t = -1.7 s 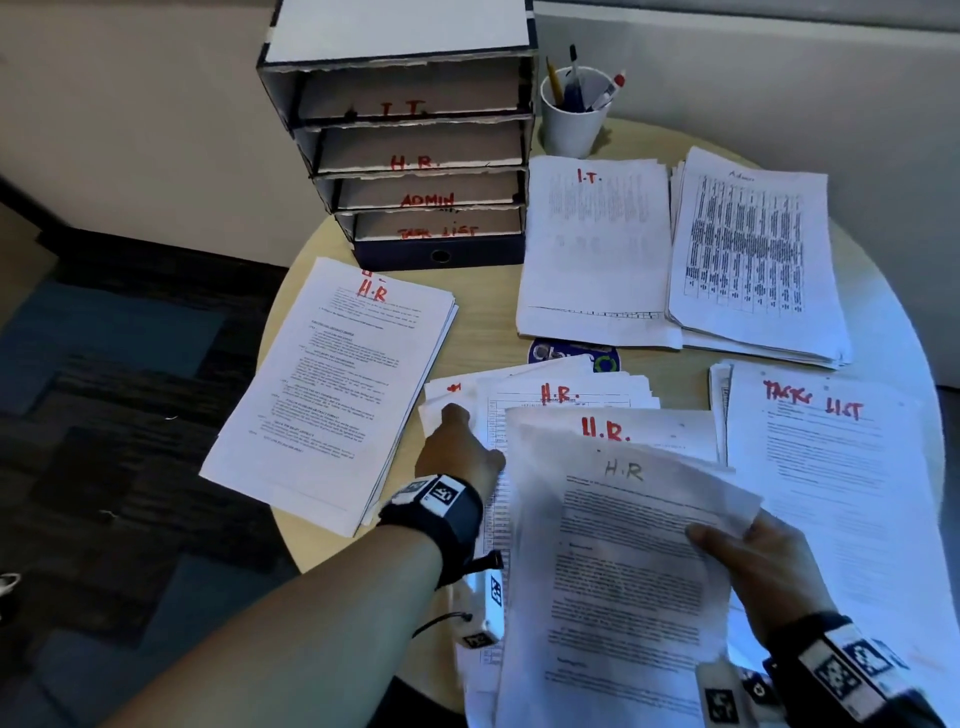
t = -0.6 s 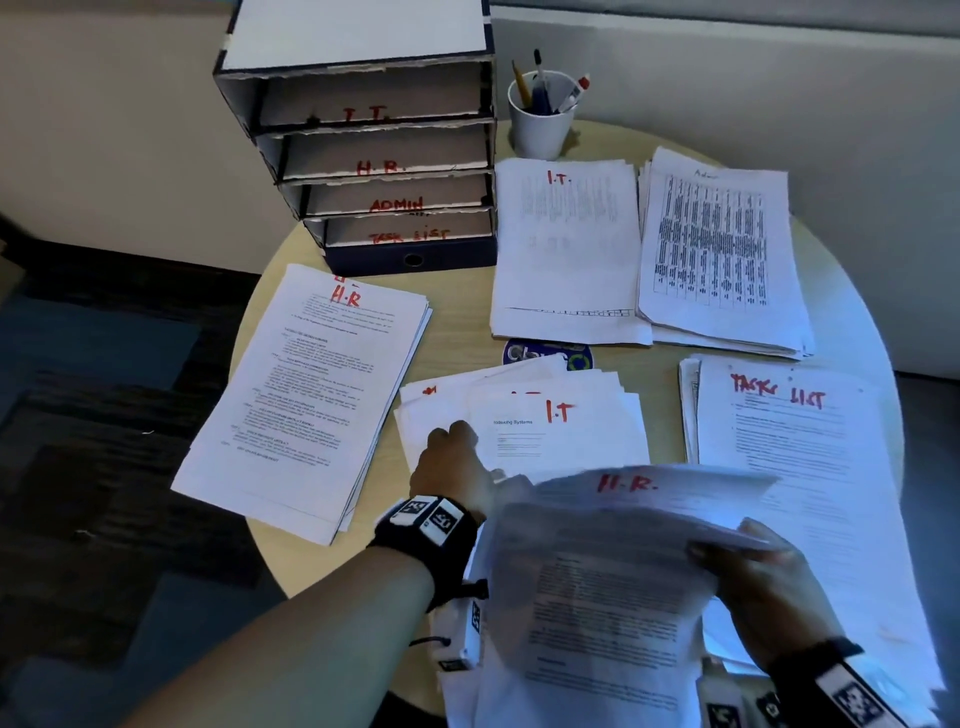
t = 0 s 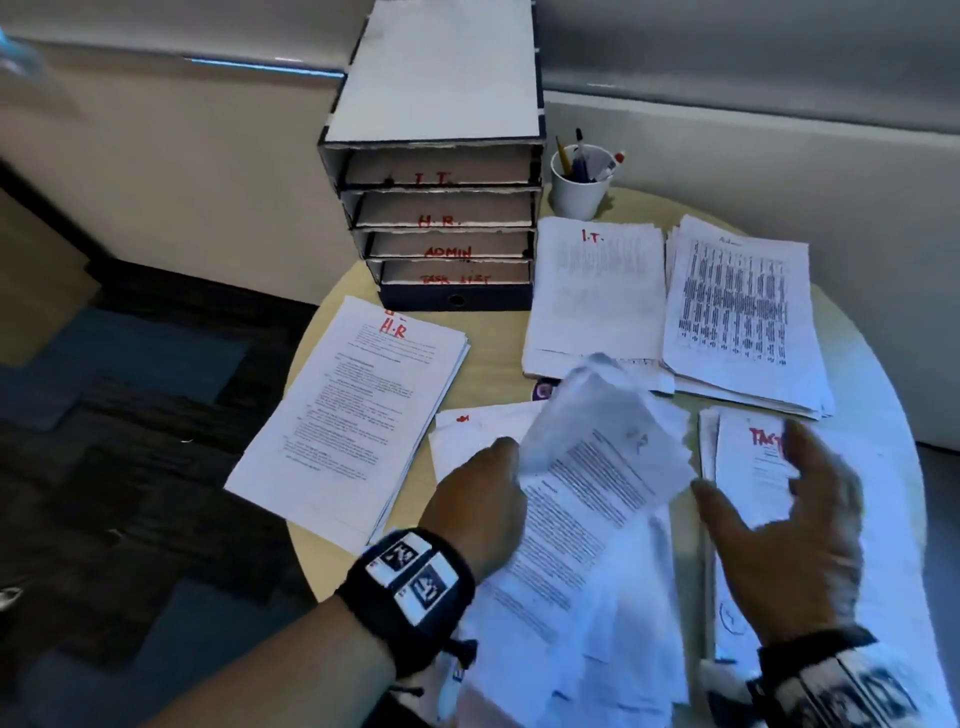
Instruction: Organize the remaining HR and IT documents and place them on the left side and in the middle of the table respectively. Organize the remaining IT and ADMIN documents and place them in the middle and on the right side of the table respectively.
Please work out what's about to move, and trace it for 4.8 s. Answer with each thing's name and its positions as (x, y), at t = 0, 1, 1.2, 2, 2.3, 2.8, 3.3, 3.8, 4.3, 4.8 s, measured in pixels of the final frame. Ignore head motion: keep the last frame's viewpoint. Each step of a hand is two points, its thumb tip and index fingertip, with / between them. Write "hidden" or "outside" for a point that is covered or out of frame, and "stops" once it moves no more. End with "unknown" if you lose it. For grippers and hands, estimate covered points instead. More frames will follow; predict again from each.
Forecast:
HR document sheets: (562, 525) (603, 389) (568, 454) (504, 487) (422, 413) (349, 412) stops
IT document sheets: (622, 615) (622, 615) (622, 615) (622, 615) (622, 615) (622, 615) (622, 615) (622, 615) (622, 615) (606, 562)
left hand: (519, 471)/(520, 480) (495, 428)/(482, 384) (496, 478)/(485, 429) (347, 413)/(278, 344) (342, 459)/(353, 451) (282, 413)/(274, 385) (526, 493)/(498, 477) (535, 513)/(492, 482) (520, 488)/(492, 439) (503, 523)/(526, 514)
right hand: (704, 479)/(763, 428) (646, 491)/(661, 475) (623, 516)/(640, 493) (552, 460)/(553, 468) (476, 463)/(470, 450) (566, 581)/(577, 543) (580, 599)/(617, 528) (589, 612)/(612, 531) (590, 612)/(611, 529) (611, 603)/(658, 518)

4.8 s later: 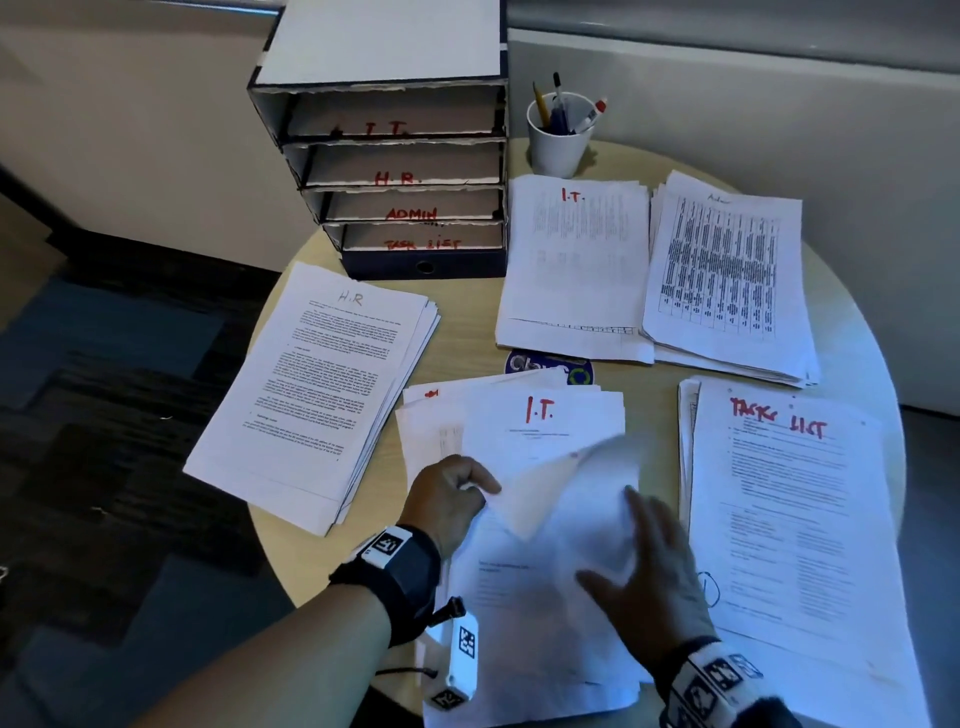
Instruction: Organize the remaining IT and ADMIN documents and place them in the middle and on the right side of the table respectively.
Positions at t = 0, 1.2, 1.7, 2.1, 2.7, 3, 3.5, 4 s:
IT document sheets: (547, 563) (567, 594) (552, 593) (568, 600) (566, 593) (552, 544) (564, 490) (550, 338)
left hand: (471, 502)/(494, 493) (471, 483)/(461, 460) (476, 513)/(482, 483) (422, 457)/(435, 446) (479, 482)/(502, 496) (482, 493)/(470, 494) (395, 372)/(375, 326) (481, 400)/(441, 359)
right hand: (581, 581)/(632, 494) (696, 513)/(697, 513) (623, 496)/(625, 489) (669, 554)/(669, 502) (656, 509)/(660, 503) (662, 450)/(718, 405) (639, 425)/(642, 428) (617, 427)/(623, 402)

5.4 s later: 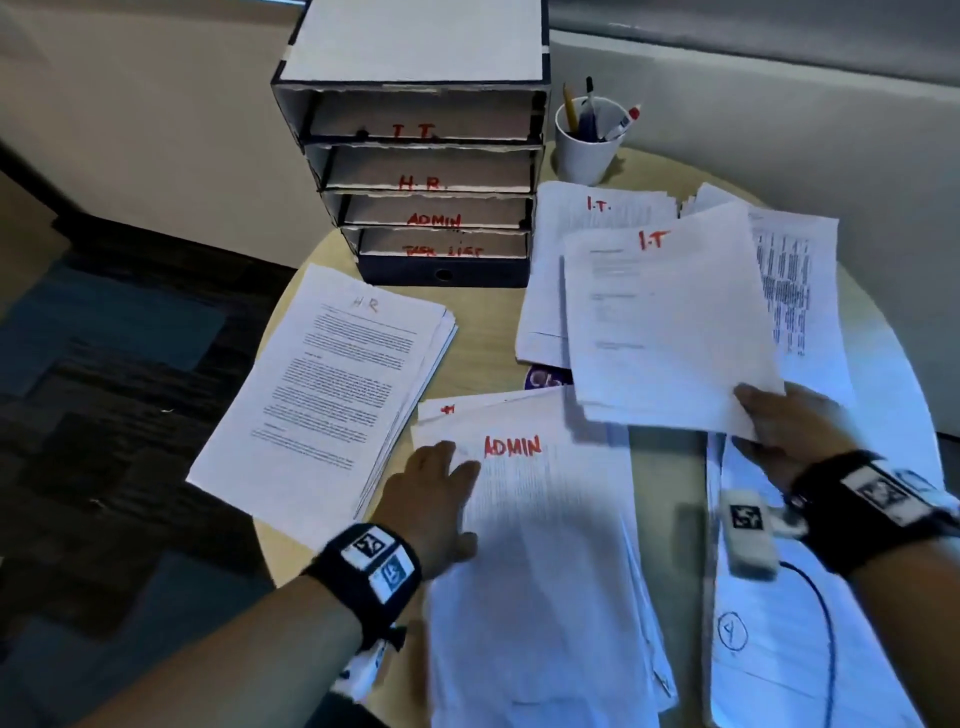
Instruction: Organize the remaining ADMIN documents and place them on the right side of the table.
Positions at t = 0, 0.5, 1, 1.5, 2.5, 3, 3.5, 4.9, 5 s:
IT document sheets: (667, 323) (597, 270) (602, 279) stops
ADMIN document sheets: (540, 570) (540, 570) (540, 570) (564, 642) (556, 577) (560, 618) (593, 633) (594, 636) (590, 649)
left hand: (480, 542)/(471, 463) (475, 537)/(473, 456) (473, 494)/(453, 418) (490, 525)/(497, 532) (462, 476)/(458, 485) (458, 497)/(457, 502) (479, 478)/(466, 429) (479, 497)/(478, 471) (498, 513)/(490, 467)
right hand: (736, 386)/(741, 389) (661, 283)/(687, 292) (558, 591)/(577, 511) (647, 553)/(674, 547) (654, 531)/(663, 502) (679, 575)/(689, 568) (687, 569)/(678, 549) (691, 587)/(686, 549) (682, 584)/(687, 576)

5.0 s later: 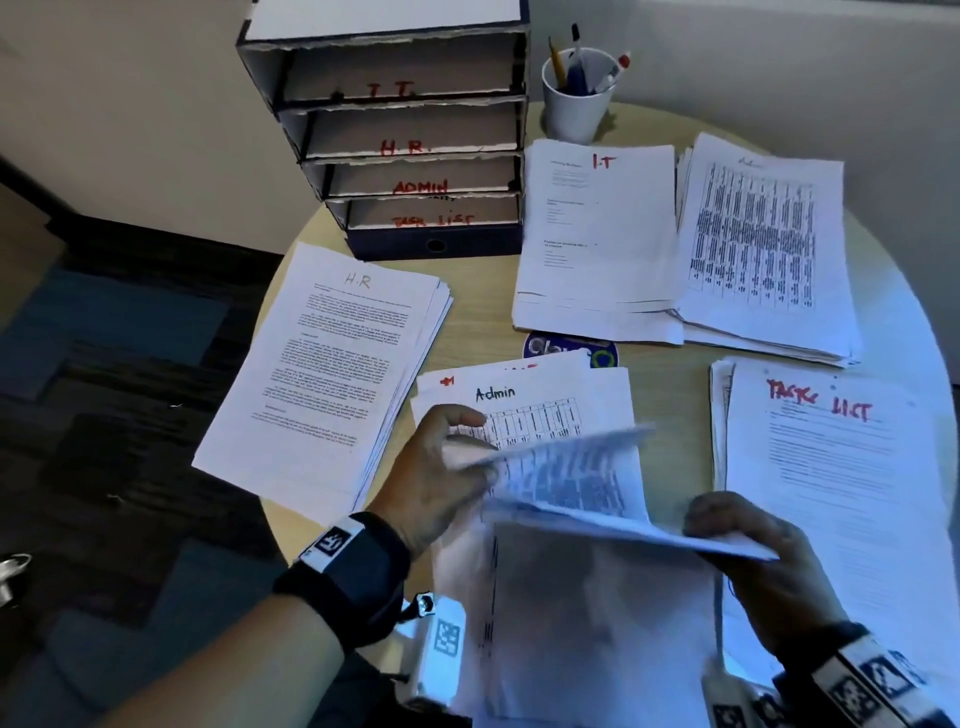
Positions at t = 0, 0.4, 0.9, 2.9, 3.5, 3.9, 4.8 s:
ADMIN document sheets: (600, 608) (593, 566) (602, 585) (598, 599) (599, 598) (603, 601) (599, 606)
left hand: (500, 478)/(488, 432) (473, 435)/(466, 399) (460, 436)/(452, 397) unknown
right hand: (687, 537)/(693, 529) (665, 486)/(667, 482) (689, 548)/(680, 534) outside/(412, 705) (670, 539)/(686, 528) (667, 553)/(694, 551) (687, 547)/(694, 540)

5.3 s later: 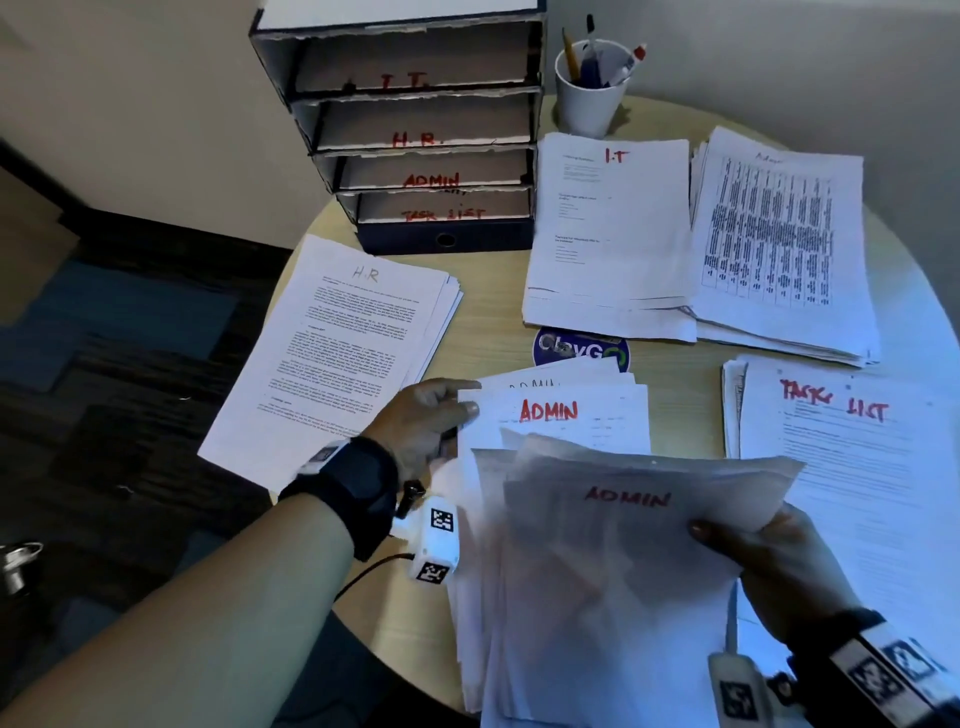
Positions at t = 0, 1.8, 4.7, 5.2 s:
ADMIN document sheets: (622, 585) (599, 589) hidden (587, 484)
left hand: (474, 407)/(481, 394) (507, 471)/(507, 459) unknown
right hand: (692, 536)/(687, 494) (677, 416)/(679, 408) unknown

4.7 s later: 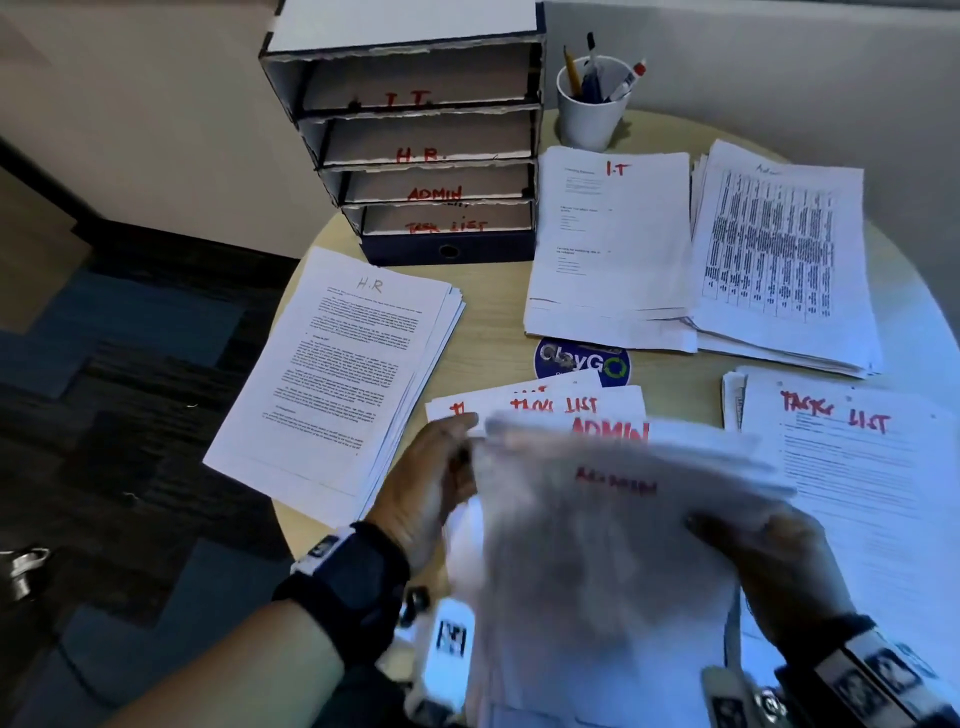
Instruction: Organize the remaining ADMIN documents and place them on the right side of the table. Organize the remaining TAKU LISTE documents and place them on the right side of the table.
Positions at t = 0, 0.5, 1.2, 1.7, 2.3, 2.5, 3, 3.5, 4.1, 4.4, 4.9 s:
ADMIN document sheets: hidden (586, 494) (597, 380) (605, 452) (569, 429) (576, 416) (569, 468) (641, 401) (705, 496) (773, 535) (851, 230)

